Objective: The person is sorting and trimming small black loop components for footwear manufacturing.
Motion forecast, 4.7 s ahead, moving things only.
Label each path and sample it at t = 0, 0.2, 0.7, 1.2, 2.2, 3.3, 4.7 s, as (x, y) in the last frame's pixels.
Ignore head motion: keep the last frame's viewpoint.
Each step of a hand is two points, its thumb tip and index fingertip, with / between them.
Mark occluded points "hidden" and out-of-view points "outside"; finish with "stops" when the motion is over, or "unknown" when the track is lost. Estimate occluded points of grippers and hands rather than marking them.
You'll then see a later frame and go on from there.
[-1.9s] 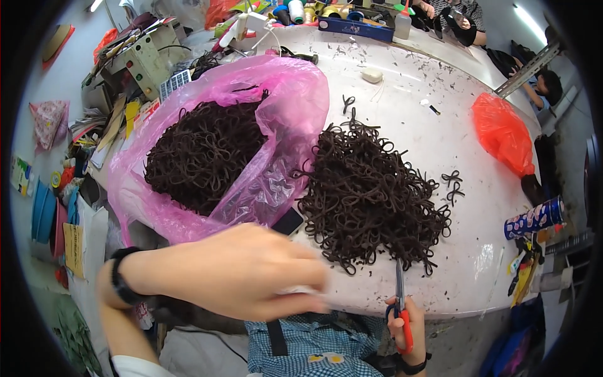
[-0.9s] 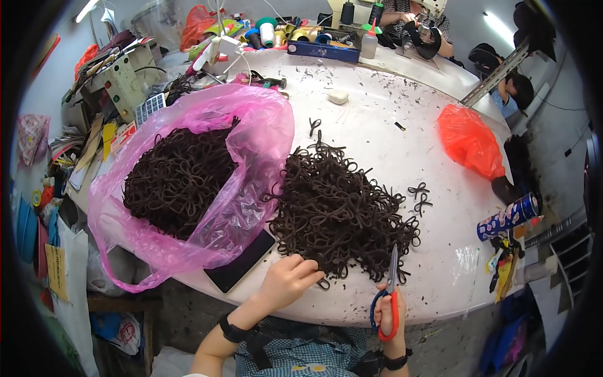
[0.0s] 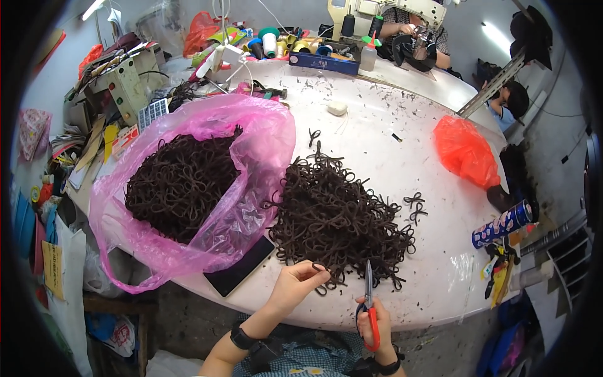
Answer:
red and blue handled scissors: (369, 304) (366, 315) (351, 317) (352, 317) (348, 328) (367, 317) (358, 318)
small black cord bow: (321, 278) (325, 289) (332, 301) (334, 303) hidden hidden hidden
left hand: (326, 275)/(328, 274) (325, 279)/(326, 281) (330, 293)/(330, 294) (332, 295)/(334, 295) unknown
right hand: (359, 312)/(358, 303) (355, 321)/(355, 309) (341, 326)/(346, 314) (342, 328)/(346, 314) (343, 339)/(340, 328) (362, 323)/(358, 318) (339, 322)/(349, 310)

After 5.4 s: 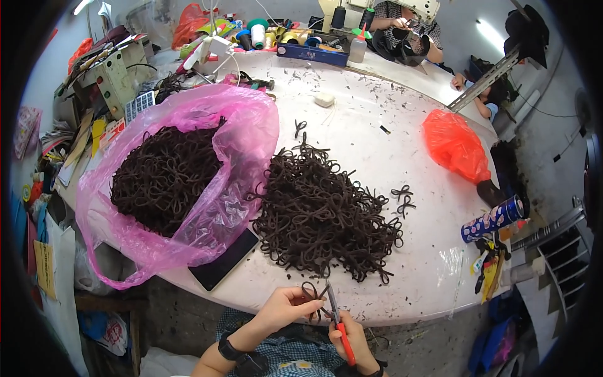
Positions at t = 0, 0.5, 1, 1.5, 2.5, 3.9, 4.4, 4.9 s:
red and blue handled scissors: (337, 319) (344, 318) (335, 328) (360, 312) (365, 303) (343, 316) (336, 326) (362, 311)
small black cord bow: (316, 301) (315, 299) (303, 287) (276, 263) hidden hidden hidden hidden
small black cord bow: hidden hidden hidden hidden (303, 255) (322, 299) (307, 284) (260, 250)
left hand: (318, 302)/(320, 299) (316, 301)/(321, 298) (306, 287)/(308, 280) (275, 266)/(274, 253) (308, 254)/(305, 252) (320, 296)/(324, 293) (304, 279)/(306, 274) (259, 254)/(257, 245)
right hand: (329, 329)/(331, 317) (335, 329)/(335, 320) (329, 334)/(327, 326) (349, 321)/(351, 311) (359, 308)/(355, 305) (335, 325)/(335, 315) (334, 329)/(332, 329) (353, 318)/(352, 311)

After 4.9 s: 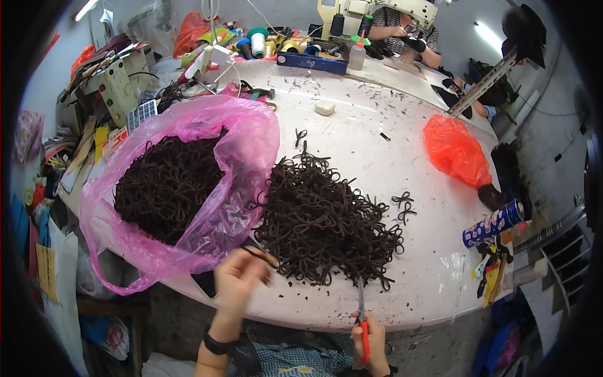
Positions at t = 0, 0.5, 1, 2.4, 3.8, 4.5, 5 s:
red and blue handled scissors: (363, 317) (367, 312) (369, 311) (339, 326) (358, 324) (366, 313) (365, 315)
small black cord bow: hidden (327, 277) (326, 286) (318, 311) (293, 286) hidden hidden
left hand: (261, 261)/(258, 253) (313, 276)/(320, 270) (328, 290)/(329, 282) (322, 306)/(327, 304) (293, 286)/(290, 277) (327, 251)/(325, 247) (317, 275)/(314, 266)
right hand: (354, 323)/(353, 317) (363, 319)/(359, 313) (367, 315)/(359, 312) (335, 333)/(330, 325) (349, 331)/(348, 324) (361, 319)/(357, 315) (358, 319)/(357, 315)

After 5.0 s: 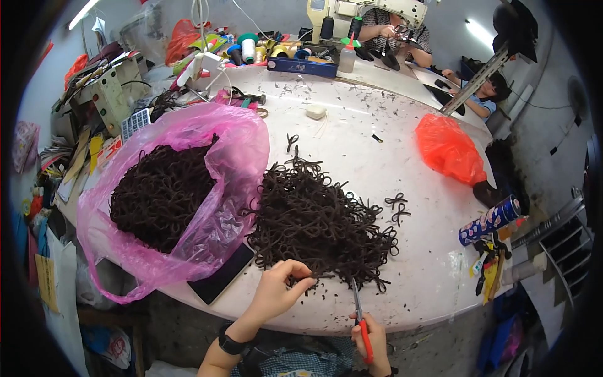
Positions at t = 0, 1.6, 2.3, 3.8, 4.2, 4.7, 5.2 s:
red and blue handled scissors: (360, 318) (335, 336) (332, 335) (353, 318) (352, 320) (340, 328) (340, 329)
small black cord bow: (309, 281) (305, 298) (308, 296) hidden hidden hidden hidden
small black cord bow: hidden hidden hidden hidden (310, 297) (316, 310) (321, 313)
left hand: (309, 281)/(305, 272) (308, 297)/(307, 292) (310, 299)/(307, 291) (288, 266)/(296, 257) (312, 299)/(315, 292) (321, 315)/(323, 306) (325, 316)/(327, 309)
right hand: (353, 323)/(352, 318) (332, 338)/(329, 339) (326, 342)/(325, 334) (349, 322)/(344, 318) (345, 327)/(344, 321) (334, 334)/(333, 328) (335, 336)/(334, 329)

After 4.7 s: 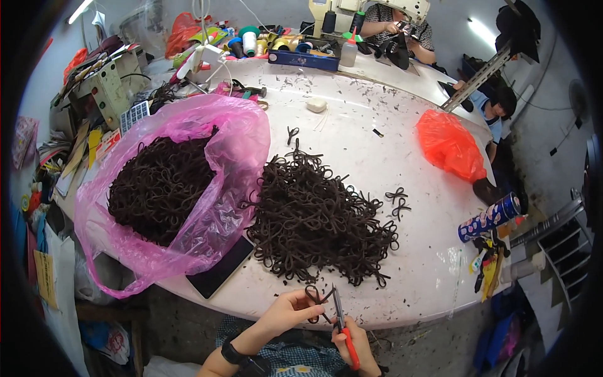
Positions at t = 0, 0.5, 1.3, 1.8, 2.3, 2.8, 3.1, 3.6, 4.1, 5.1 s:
red and blue handled scissors: (341, 322) (341, 324) (335, 329) (359, 312) (358, 312) (359, 312) (355, 315) (342, 322) (342, 321) (337, 327)
small black cord bow: (318, 304) (322, 307) (304, 288) (207, 232) hidden hidden hidden hidden hidden hidden
small black cord bow: hidden hidden hidden hidden hidden hidden (311, 286) (319, 302) (326, 305) (305, 289)
left hand: (322, 309)/(324, 300) (326, 310)/(328, 304) (311, 292)/(308, 285) (216, 244)/(201, 224) (294, 261)/(300, 251) (302, 248)/(306, 237) (315, 287)/(318, 280) (324, 304)/(326, 294) (330, 310)/(331, 299) (311, 290)/(308, 282)
right hand: (335, 329)/(334, 323) (336, 331)/(335, 324) (329, 336)/(326, 328) (353, 318)/(350, 316) (351, 318)/(350, 314) (351, 318)/(351, 315) (346, 322)/(346, 316) (335, 329)/(335, 320) (335, 331)/(336, 321) (331, 338)/(330, 330)

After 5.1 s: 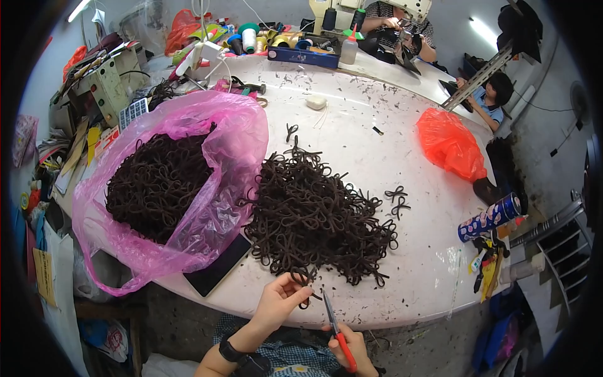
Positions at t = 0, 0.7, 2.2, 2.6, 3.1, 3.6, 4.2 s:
red and blue handled scissors: (335, 327) (357, 311) (340, 323) (341, 325) (334, 328) (356, 315) (354, 315)
small black cord bow: hidden hidden (322, 309) (306, 292) (304, 288) (194, 218) hidden
left hand: (309, 289)/(307, 281) (242, 241)/(246, 232) (324, 316)/(328, 304) (310, 298)/(311, 288) (309, 293)/(310, 284) (212, 232)/(194, 215) (284, 252)/(293, 243)
right hand: (329, 338)/(328, 329) (347, 317)/(352, 311) (336, 336)/(334, 321) (338, 334)/(333, 327) (330, 337)/(331, 334) (348, 320)/(349, 315) (346, 321)/(348, 315)

